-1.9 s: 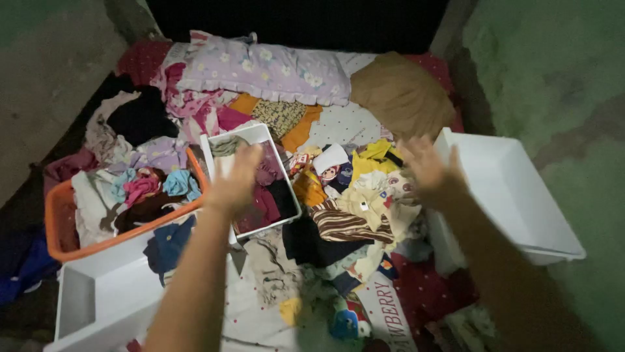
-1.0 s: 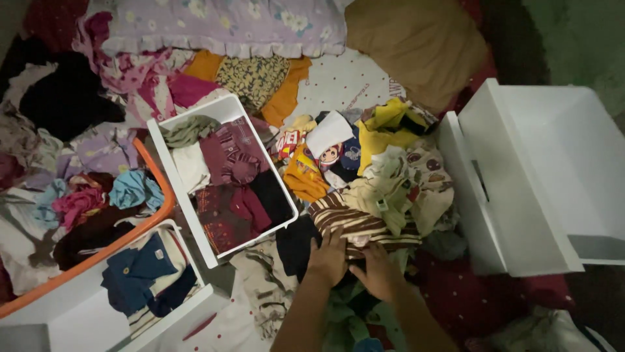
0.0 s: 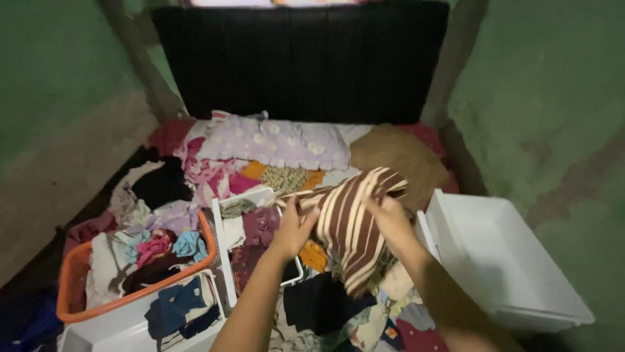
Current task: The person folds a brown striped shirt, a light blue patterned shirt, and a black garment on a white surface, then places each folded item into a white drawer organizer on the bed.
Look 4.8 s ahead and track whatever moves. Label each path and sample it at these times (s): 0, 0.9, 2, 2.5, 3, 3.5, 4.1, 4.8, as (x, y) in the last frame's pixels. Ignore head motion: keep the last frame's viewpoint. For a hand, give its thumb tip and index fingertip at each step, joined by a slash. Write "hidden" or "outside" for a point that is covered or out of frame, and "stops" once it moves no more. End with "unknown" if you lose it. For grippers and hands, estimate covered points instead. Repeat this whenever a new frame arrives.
brown striped shirt: (352, 223) (352, 235) (335, 262) (336, 235) (348, 164) (305, 324) (334, 207) (423, 280)
left hand: (317, 212)/(293, 195) (351, 161)/(355, 168) (280, 137)/(290, 147) (267, 170)/(276, 159) (248, 99)/(224, 26) (276, 203)/(273, 185) (282, 196)/(282, 180) (400, 204)/(402, 210)
right hand: (366, 198)/(359, 198) (380, 172)/(376, 180) (345, 197)/(344, 206) (378, 182)/(380, 189) (471, 77)/(476, 78) (405, 254)/(395, 246) (432, 238)/(431, 237) outside

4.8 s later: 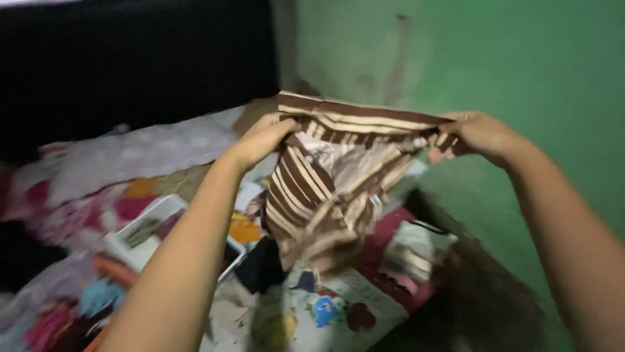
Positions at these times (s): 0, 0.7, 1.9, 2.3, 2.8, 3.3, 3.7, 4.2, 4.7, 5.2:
brown striped shirt: (337, 186) outside outside outside outside hidden outside outside outside outside
left hand: (299, 130)/(302, 137) outside outside unknown
right hand: (442, 127)/(426, 129) outside unknown

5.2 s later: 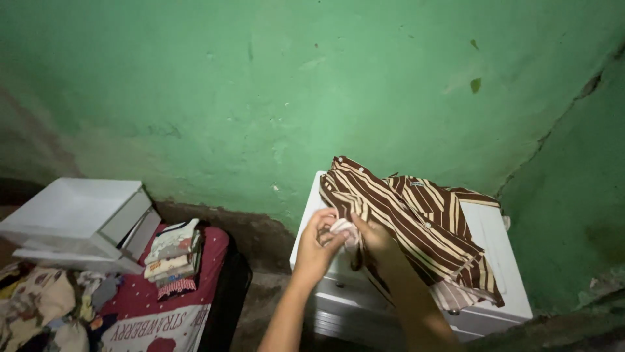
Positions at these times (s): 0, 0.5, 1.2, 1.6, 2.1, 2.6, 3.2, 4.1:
brown striped shirt: (415, 230) (445, 234) (459, 259) (429, 262) (421, 265) (414, 257) (427, 248) (401, 241)
left hand: (346, 236)/(339, 211) (371, 249)/(362, 242) (388, 257)/(393, 257) (359, 228)/(362, 228) (338, 217)/(347, 198) (347, 234)/(362, 220) (428, 227)/(428, 208) (521, 197)/(524, 178)
right hand: (355, 215)/(346, 233) (376, 210)/(382, 230) (380, 207)/(397, 223) (371, 216)/(363, 220) (385, 222)/(384, 220) (396, 234)/(391, 245) (469, 251)/(473, 227) (534, 200)/(536, 193)

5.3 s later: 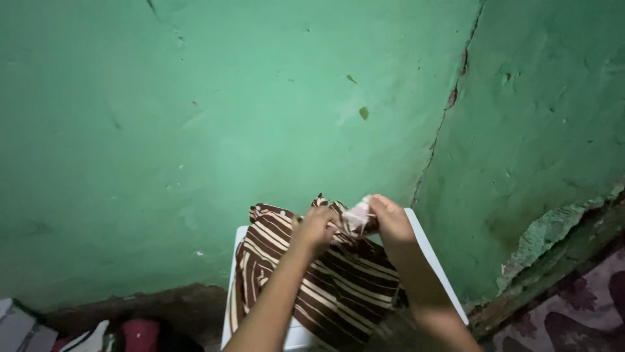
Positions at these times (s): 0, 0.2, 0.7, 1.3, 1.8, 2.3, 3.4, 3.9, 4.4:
brown striped shirt: (322, 274) (313, 282) (313, 280) (305, 285) (304, 288) (310, 286) (308, 276) (315, 289) (343, 288)
left hand: (337, 228)/(338, 225) (332, 221)/(325, 198) (339, 206)/(351, 214) (370, 221)/(364, 208) (367, 230)/(360, 223) (356, 215)/(364, 214) (310, 200)/(318, 202) (332, 195)/(344, 196) (342, 158)/(355, 155)
right hand: (370, 197)/(360, 206) (360, 201)/(350, 213) (353, 232)/(352, 213) (379, 223)/(384, 219) (374, 221)/(375, 215) (381, 218)/(363, 223) (369, 212)/(365, 223) (385, 200)/(378, 215) (415, 187)/(405, 194)

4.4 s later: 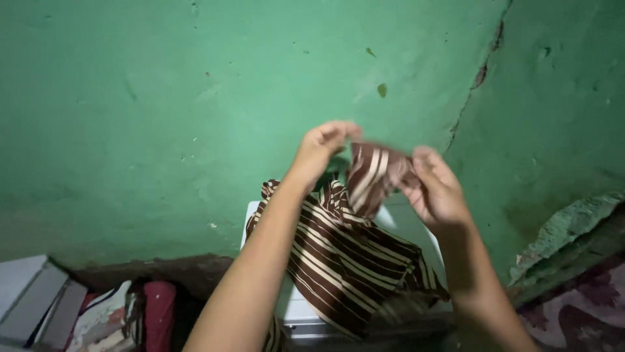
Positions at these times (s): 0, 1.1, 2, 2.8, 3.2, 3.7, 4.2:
brown striped shirt: (347, 254) (355, 242) (347, 242) (356, 137) (346, 183) (366, 144) (323, 171)
left hand: (345, 130)/(357, 129) (327, 208)/(324, 191) (357, 180)/(351, 167) (243, 58)/(297, 78) (271, 133)/(288, 130) (231, 70)/(232, 34) (181, 101)/(198, 93)
right hand: (416, 155)/(405, 163) (420, 230)/(413, 243) (437, 253)/(435, 248) (515, 77)/(511, 69) (460, 83)/(451, 85) (538, 47)/(521, 55) (464, 75)/(467, 55)

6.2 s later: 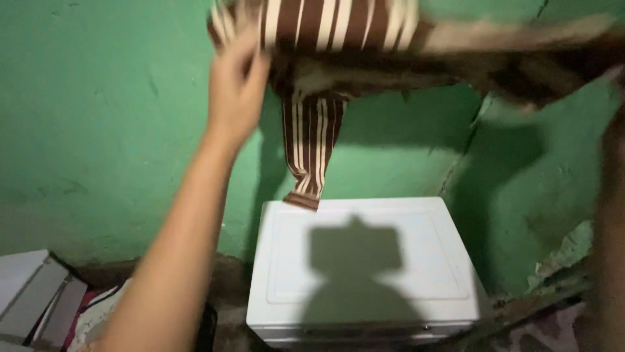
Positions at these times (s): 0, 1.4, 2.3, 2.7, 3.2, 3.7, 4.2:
brown striped shirt: (391, 59) (352, 213) (352, 214) (335, 220) (342, 217) (339, 223) (358, 226)
left hand: (266, 55)/(270, 50) (256, 226)/(257, 229) (269, 231)/(264, 238) (299, 235)/(293, 209) (285, 218)/(267, 202) (272, 179)/(271, 167) (284, 176)/(266, 190)

